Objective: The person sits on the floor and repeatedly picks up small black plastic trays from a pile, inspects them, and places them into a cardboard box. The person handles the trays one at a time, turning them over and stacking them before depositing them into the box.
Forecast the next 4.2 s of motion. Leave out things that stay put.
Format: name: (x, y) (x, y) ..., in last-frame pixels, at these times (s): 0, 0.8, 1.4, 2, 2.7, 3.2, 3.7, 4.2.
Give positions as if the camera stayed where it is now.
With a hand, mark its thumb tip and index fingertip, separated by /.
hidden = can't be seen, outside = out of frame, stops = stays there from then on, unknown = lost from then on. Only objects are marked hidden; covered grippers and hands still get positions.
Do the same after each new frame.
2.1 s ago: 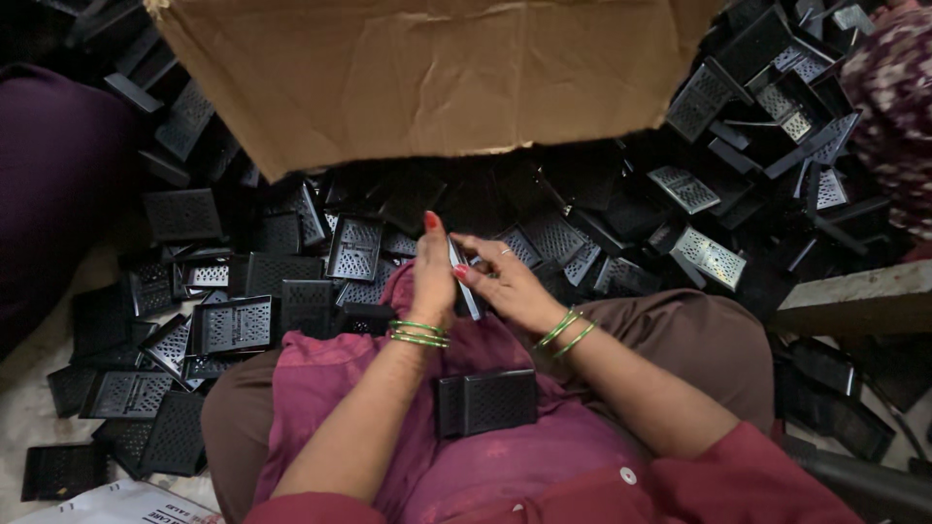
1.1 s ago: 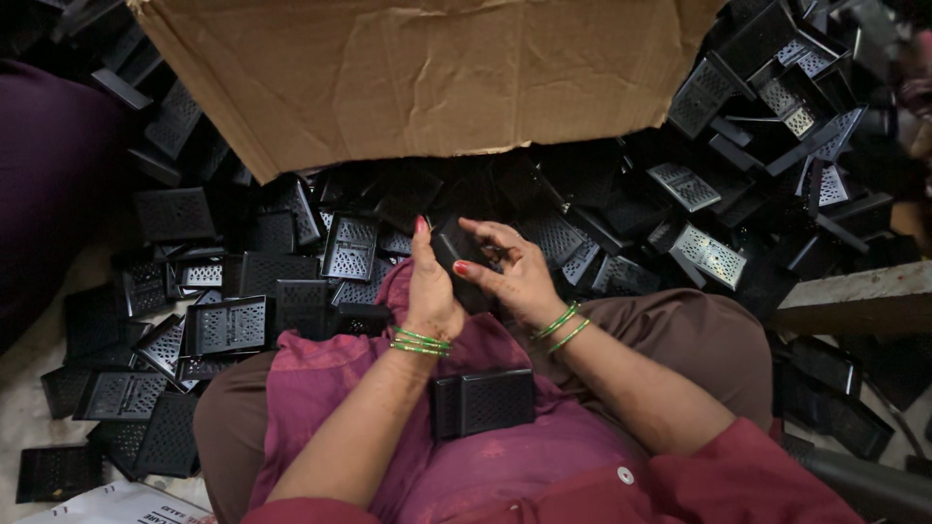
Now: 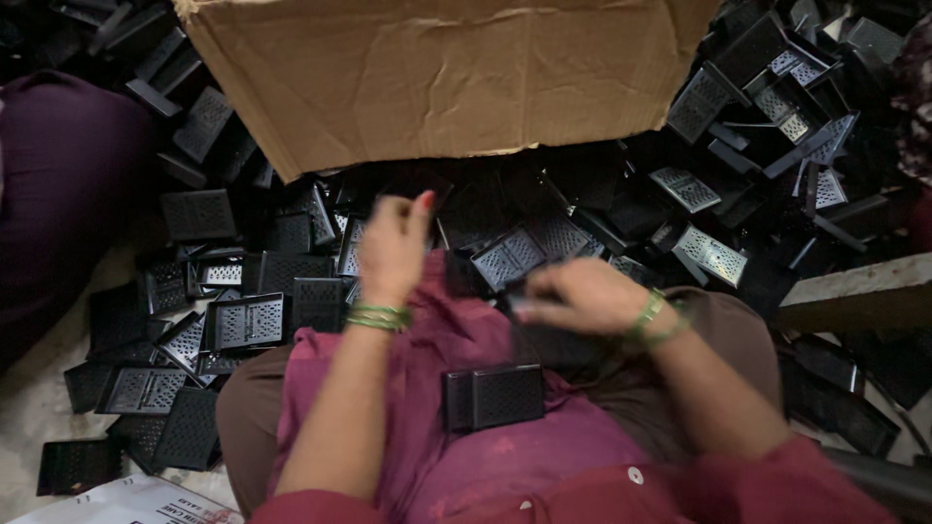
black plastic tray: (550, 338) (543, 338) (543, 338) (543, 338) (526, 332) (553, 312) (509, 326) (486, 315)
black plastic tray: hidden (360, 202) (463, 231) (470, 324) stops
left hand: (429, 212)/(411, 217) (394, 220)/(337, 199) (467, 257)/(456, 207) (409, 252)/(374, 230) (379, 231)/(358, 202) (369, 231)/(326, 197) (370, 238)/(320, 201) (333, 210)/(313, 198)
right hand: (525, 313)/(532, 297) (427, 205)/(412, 165) (497, 266)/(490, 216) (505, 281)/(504, 252) (539, 356)/(526, 311) (558, 280)/(554, 280) (524, 350)/(505, 314) (483, 353)/(484, 298)

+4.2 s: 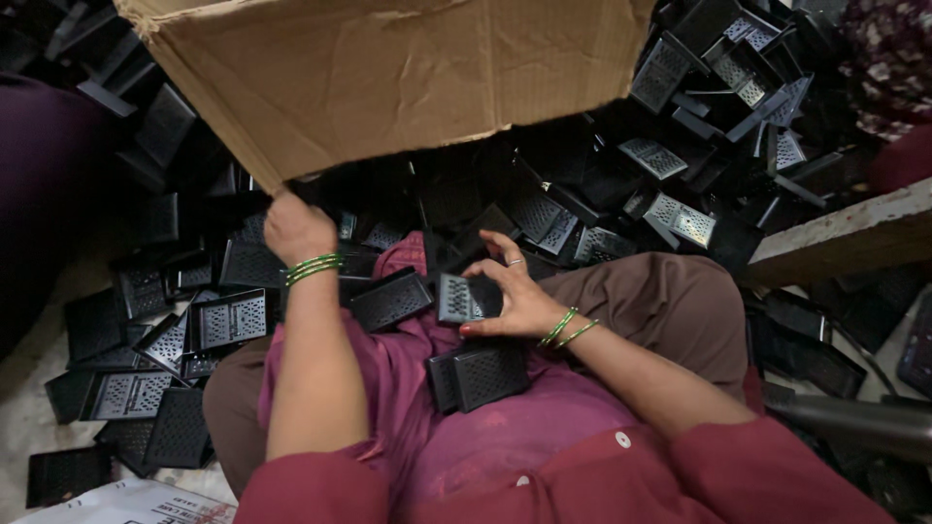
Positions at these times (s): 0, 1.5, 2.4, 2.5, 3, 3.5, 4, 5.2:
black plastic tray: (469, 297) (537, 355) stops
black plastic tray: hidden (416, 237) (466, 237) (465, 239) (458, 234) (472, 255) (468, 260) (454, 256)
left hand: (309, 205)/(288, 194) (403, 229)/(418, 226) (467, 270)/(450, 214) (467, 274)/(449, 216) (468, 281)/(443, 216) (470, 296)/(456, 225) (465, 302)/(456, 232) (449, 240)/(424, 234)
right hand: (468, 334)/(465, 280) (547, 300)/(519, 259) (481, 250)/(471, 218) (481, 253)/(469, 220) (481, 283)/(476, 218) (488, 297)/(482, 227) (490, 304)/(478, 229) (477, 270)/(461, 244)

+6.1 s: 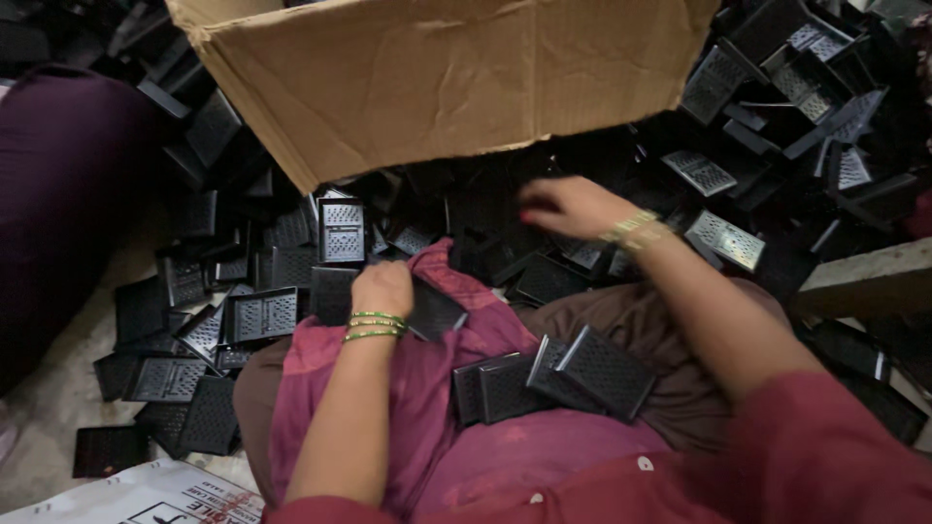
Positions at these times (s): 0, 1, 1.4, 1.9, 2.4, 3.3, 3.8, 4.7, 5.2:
black plastic tray: hidden (469, 251) (458, 231) (443, 204) (434, 221) (453, 220) (474, 241) (483, 228) (483, 233)
black plastic tray: hidden hidden hidden (522, 200) (479, 216) (527, 204) (492, 235) hidden hidden
left hand: (402, 279)/(396, 275) (471, 272)/(452, 246) (475, 269)/(449, 239) (450, 199)/(450, 197) (440, 214)/(424, 216) (453, 207)/(462, 219) (473, 231)/(480, 226) (483, 244)/(486, 217) (466, 235)/(492, 224)
right hand: (527, 219)/(524, 200) (519, 191)/(519, 181) (460, 142)/(455, 111) (555, 205)/(550, 201) (509, 187)/(496, 182) (556, 209)/(561, 177) (498, 248)/(499, 227) (495, 256)/(495, 205) (496, 239)/(496, 200)

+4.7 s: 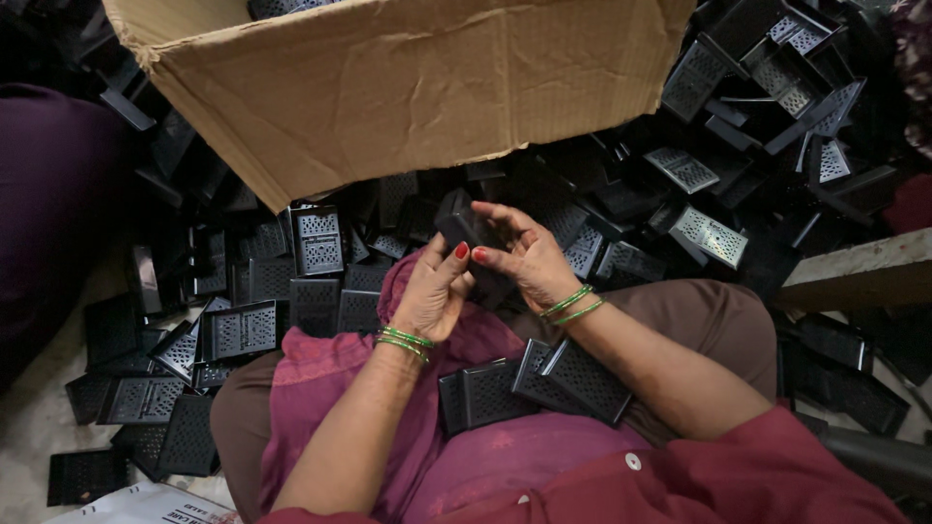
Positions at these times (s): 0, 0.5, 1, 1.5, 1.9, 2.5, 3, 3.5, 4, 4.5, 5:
black plastic tray: (466, 230) (467, 235) (466, 244) (461, 248) (448, 260) (507, 243) (619, 376) stops
black plastic tray: (317, 240) (317, 240) (317, 240) (317, 240) (317, 240) (317, 240) (316, 225) (349, 232) (475, 262) (483, 260) (473, 232)
left hand: (465, 248)/(468, 220) (449, 240)/(475, 227) (457, 238)/(466, 242) (431, 226)/(434, 245) (408, 224)/(420, 238) (396, 222)/(402, 229) (347, 228)/(296, 220) (383, 246)/(333, 231) (494, 295)/(482, 243) (477, 286)/(454, 219) (448, 243)/(429, 197)
right hand: (478, 260)/(477, 208) (478, 243)/(477, 203) (482, 234)/(497, 231) (480, 281)/(483, 265) (469, 297)/(485, 283) (549, 291)/(548, 262) (613, 185)/(621, 156) (599, 159)/(611, 150) (503, 260)/(520, 240) (504, 282)/(511, 243) (516, 252)/(528, 220)

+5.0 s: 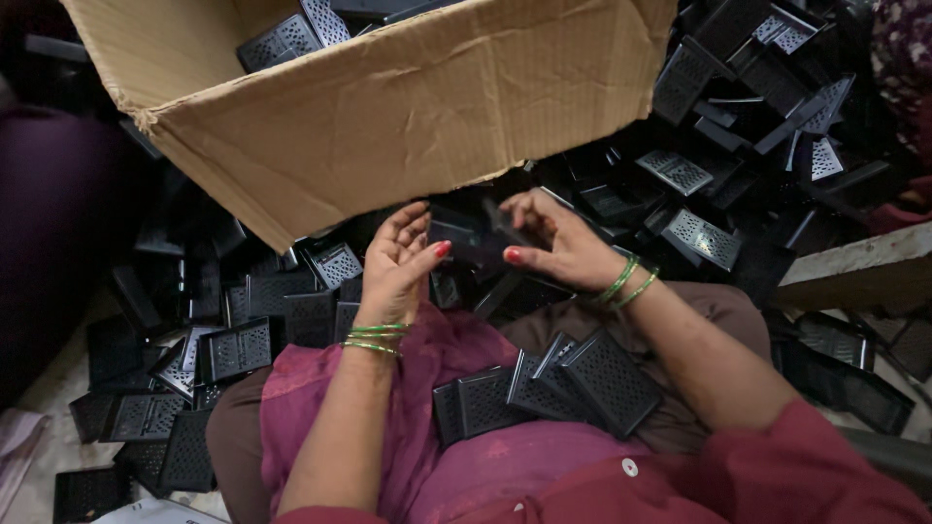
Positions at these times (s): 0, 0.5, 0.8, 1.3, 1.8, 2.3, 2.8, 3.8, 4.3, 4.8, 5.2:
black plastic tray: (463, 240) (492, 244) (498, 244) (499, 246) (493, 242) (498, 235) (423, 417) (430, 425) stops
black plastic tray: hidden hidden hidden hidden hidden hidden hidden (421, 272) (406, 267) (461, 258) (464, 257)
left hand: (440, 252)/(421, 206) (486, 284)/(465, 213) (493, 286)/(471, 217) (505, 290)/(473, 216) (490, 275)/(473, 216) (479, 245)/(472, 228) (439, 396)/(425, 360) (436, 275)/(416, 242) (426, 298)/(395, 249) (470, 301)/(457, 230) (460, 296)/(452, 232)
right hand: (507, 259)/(518, 226) (490, 299)/(482, 211) (499, 300)/(492, 216) (500, 304)/(494, 216) (490, 298)/(487, 206) (522, 209)/(511, 209) (547, 203)/(548, 163) (556, 203)/(579, 177) (519, 212)/(518, 190) (472, 295)/(462, 203) (476, 306)/(463, 212)

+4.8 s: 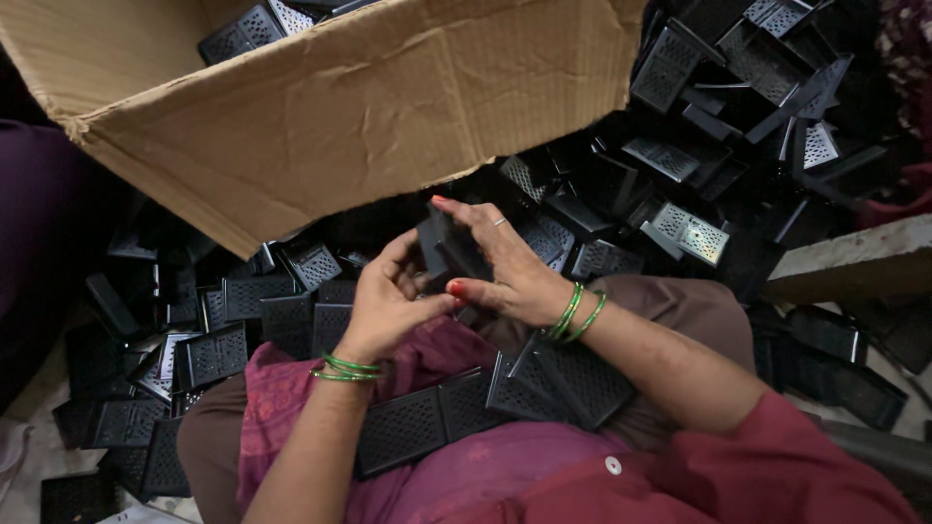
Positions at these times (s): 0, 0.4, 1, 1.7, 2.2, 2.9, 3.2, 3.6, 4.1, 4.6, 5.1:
black plastic tray: (446, 252) (447, 252) (449, 254) (443, 241) (406, 272) (460, 349) stops
black plastic tray: hidden hidden hidden hidden hidden hidden hidden (409, 224) (435, 219) (436, 235) (435, 237)
black plastic tray: hidden hidden hidden hidden hidden hidden hidden (523, 175) (477, 217) (463, 221) (470, 214)
left hand: (450, 299)/(436, 225) (440, 295)/(432, 227) (455, 294)/(436, 222) (431, 254)/(431, 227) (394, 253)/(393, 259) (439, 239)/(416, 206) (445, 226)/(432, 199) (386, 214)/(394, 207) (455, 234)/(415, 217) (437, 230)/(443, 217) (438, 234)/(459, 218)
right hand: (447, 296)/(437, 199) (453, 306)/(438, 209) (451, 313)/(437, 207) (448, 283)/(457, 194) (459, 263)/(455, 235) (529, 200)/(530, 162) (536, 210)/(563, 164) (524, 206)/(535, 184) (472, 229)/(474, 215) (472, 247)/(462, 197) (465, 271)/(463, 189)

